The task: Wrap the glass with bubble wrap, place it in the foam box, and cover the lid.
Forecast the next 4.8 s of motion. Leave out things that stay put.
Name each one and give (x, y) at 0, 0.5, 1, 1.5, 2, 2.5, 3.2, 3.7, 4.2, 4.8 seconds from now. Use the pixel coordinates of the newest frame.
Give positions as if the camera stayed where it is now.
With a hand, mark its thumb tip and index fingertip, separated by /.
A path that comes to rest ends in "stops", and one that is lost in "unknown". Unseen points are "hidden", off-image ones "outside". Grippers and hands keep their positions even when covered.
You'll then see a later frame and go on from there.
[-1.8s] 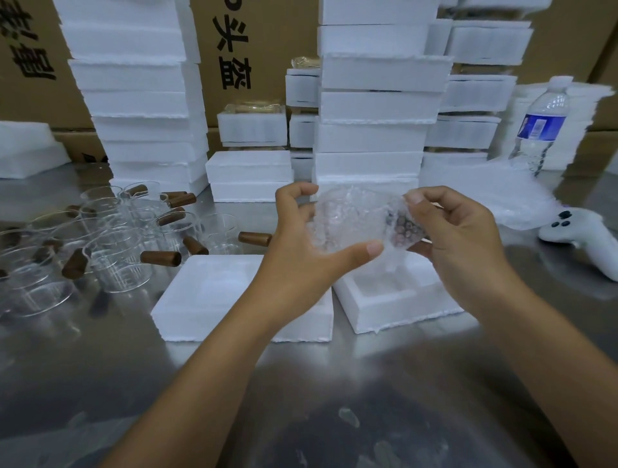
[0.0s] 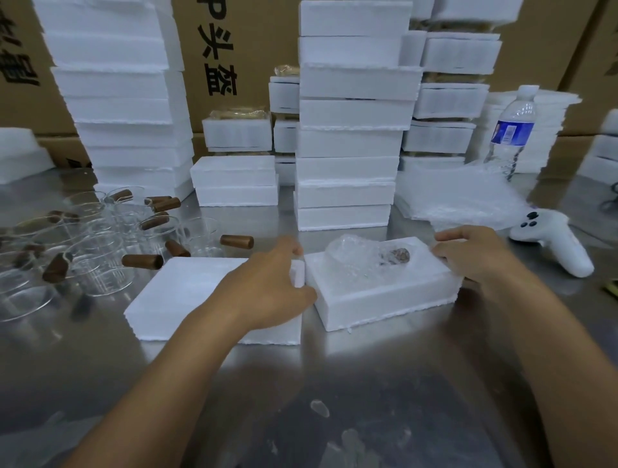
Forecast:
white foam box base: (382, 285) (382, 286) (346, 303) (346, 303) (346, 303) (346, 303) (346, 311) (347, 308) (335, 300) (384, 64)
white foam box lid: (217, 300) (244, 187) (328, 155) (352, 227) (349, 247) (348, 252) (351, 261) (351, 260) (338, 253) outside
left hand: (315, 285)/(308, 250) (233, 90)/(221, 54) (236, 176)/(246, 145) (251, 210)/(269, 195) (265, 229)/(275, 222) (265, 229)/(279, 205) (284, 249)/(284, 224) (282, 245)/(280, 223) (270, 236)/(274, 249) (233, 223)/(269, 225)
right hand: (431, 246)/(429, 236) (428, 248)/(430, 255) (453, 170)/(415, 187) (413, 193)/(395, 200) (403, 211)/(381, 217) (391, 220)/(381, 230) (385, 236)/(380, 247) (390, 229)/(374, 244) (385, 261)/(377, 250) outside/(466, 10)

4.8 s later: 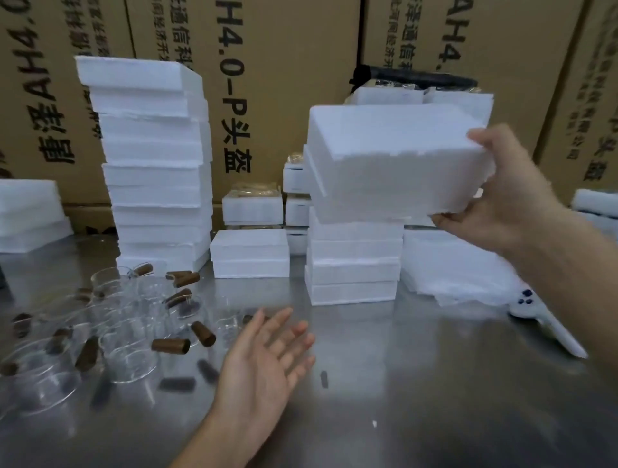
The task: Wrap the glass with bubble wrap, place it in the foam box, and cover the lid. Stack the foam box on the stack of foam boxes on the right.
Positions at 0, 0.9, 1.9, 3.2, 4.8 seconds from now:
white foam box base: (396, 188) (367, 146) stops
white foam box lid: (398, 143) (368, 119) (373, 119) stops
white foam box base: (251, 267) (251, 267) (251, 267) (239, 263) (225, 267)
white foam box lid: (250, 243) (250, 243) (250, 243) (241, 237) (226, 243)
left hand: (267, 312)/(296, 309) (283, 311)/(319, 330) (287, 313)/(323, 330) (278, 323)/(285, 325) unknown
right hand: (459, 139)/(454, 151) (395, 101)/(409, 120) (263, 200)/(264, 176) (249, 243)/(269, 265) (244, 229)/(253, 248)

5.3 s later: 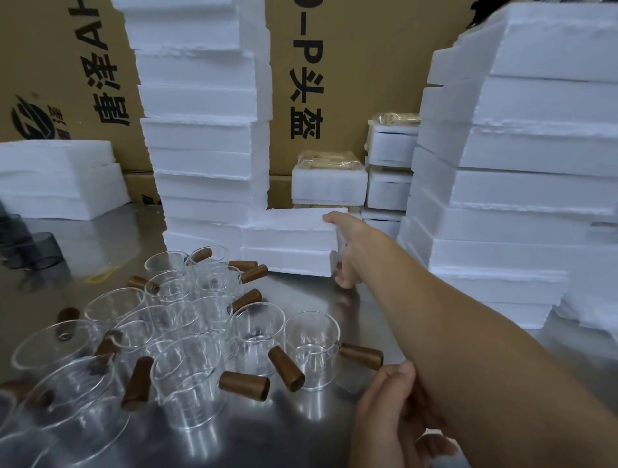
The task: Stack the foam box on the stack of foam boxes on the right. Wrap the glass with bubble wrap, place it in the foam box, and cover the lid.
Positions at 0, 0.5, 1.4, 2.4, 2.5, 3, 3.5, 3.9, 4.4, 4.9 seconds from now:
white foam box base: (292, 261) (308, 251) outside outside stops
white foam box lid: (293, 229) (307, 217) (534, 373) outside outside (419, 414) outside outside stops
clear glass with wooden handle: (311, 349) (311, 349) (311, 349) (311, 349) (311, 349) (311, 349) (311, 349) (311, 349) (359, 311) (551, 336)
right hand: (318, 215)/(332, 247) (331, 200)/(342, 226) outside/(577, 380) outside outside outside outside (356, 355)/(366, 326) (410, 317)/(412, 340) outside

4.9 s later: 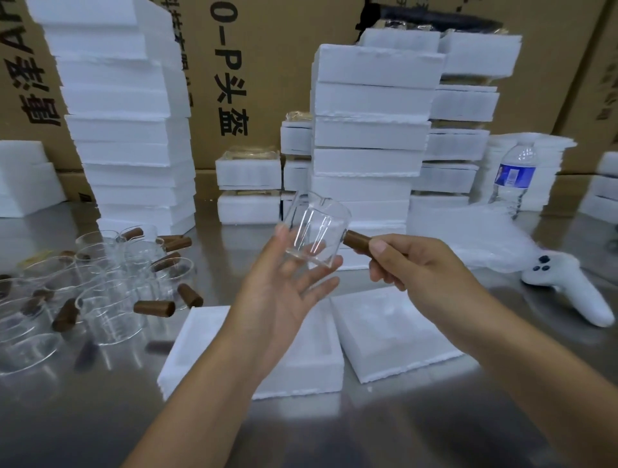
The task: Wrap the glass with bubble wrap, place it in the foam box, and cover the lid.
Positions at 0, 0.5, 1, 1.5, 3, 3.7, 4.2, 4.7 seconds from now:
clear glass with wooden handle: (317, 229) (273, 232) (282, 231) (268, 233) (334, 242) (401, 204) (376, 217) (353, 255)
bubble wrap sheet: hidden (470, 232) (469, 234) (455, 233) (315, 309) (298, 314) (323, 282) (312, 260)
left hand: (288, 226)/(313, 226) (247, 230)/(274, 231) (257, 228)/(277, 227) (245, 231)/(264, 229) (333, 264)/(298, 237) (343, 291)/(335, 302) (307, 254)/(307, 255) (332, 246)/(341, 243)
right hand: (368, 239)/(359, 266) (433, 255)/(438, 232) (446, 228)/(450, 230) (462, 191)/(458, 203) (361, 260)/(353, 259) (410, 232)/(404, 237) (390, 243)/(382, 243) (373, 270)/(365, 266)

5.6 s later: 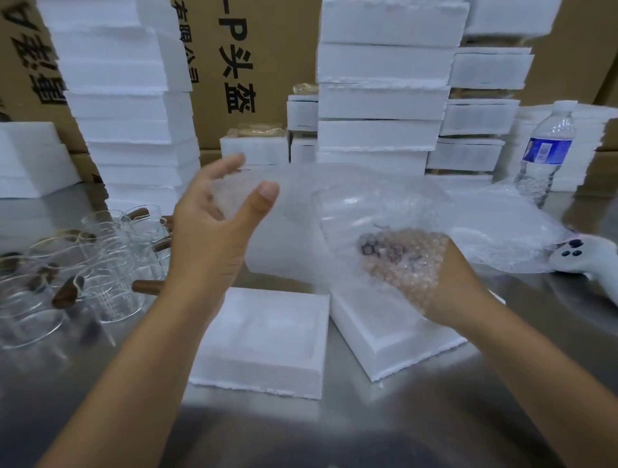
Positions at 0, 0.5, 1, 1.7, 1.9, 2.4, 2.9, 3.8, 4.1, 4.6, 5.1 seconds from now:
clear glass with wooden handle: (350, 214) (332, 221) (325, 217) (275, 231) (266, 238) (252, 227) (256, 227) (310, 248) (326, 263) (330, 269) (340, 275)
bubble wrap sheet: (333, 227) (342, 240) (342, 236) (301, 213) (300, 206) (294, 158) (293, 180) (347, 212) (348, 219) (327, 233) (349, 249)
left hand: (289, 177)/(251, 148) (329, 230)/(309, 184) (329, 236)/(308, 199) (260, 208)/(282, 200) (253, 205)/(281, 198) (242, 208)/(279, 188) (232, 201)/(272, 192) (346, 281)/(318, 227) (366, 298)/(330, 243) (365, 297)/(338, 247) (373, 303)/(350, 222)

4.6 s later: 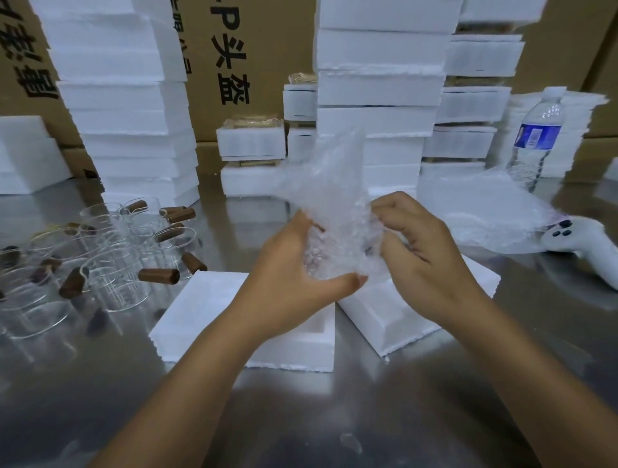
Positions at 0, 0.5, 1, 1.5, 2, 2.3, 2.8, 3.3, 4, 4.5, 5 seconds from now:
white foam box base: (415, 305) (415, 305) (415, 305) (415, 305) (415, 305) (415, 305) (416, 306) (404, 302) (408, 299) (402, 297) (381, 300)
white foam box lid: (247, 321) (247, 321) (247, 321) (247, 321) (247, 321) (247, 321) (247, 321) (247, 321) (237, 323) (286, 245) (321, 162)
clear glass with wooden handle: (340, 246) (350, 251) (343, 257) (357, 269) (335, 234) (345, 243) (395, 247) (379, 264) (384, 267) stops
bubble wrap sheet: (336, 212) (358, 226) (345, 248) (359, 267) (344, 232) (354, 239) (401, 246) (383, 265) (394, 266) stops
left hand: (373, 274)/(345, 228) (380, 279)/(358, 201) (375, 282)/(351, 242) (380, 304)/(367, 243) (370, 260)/(330, 232) (383, 270)/(344, 244) (411, 337)/(382, 230) (373, 314)/(354, 220) (334, 292)/(333, 261) (276, 157)/(300, 120) (234, 172)/(229, 140)
right hand: (370, 228)/(348, 234) (369, 226)/(370, 244) (354, 213)/(344, 221) (347, 253)/(366, 232) (377, 198)/(365, 223) (386, 199)/(378, 231) (431, 206)/(435, 226) (402, 241)/(407, 242) (457, 255)/(455, 252) (442, 252)/(450, 258) (457, 197)/(432, 220)

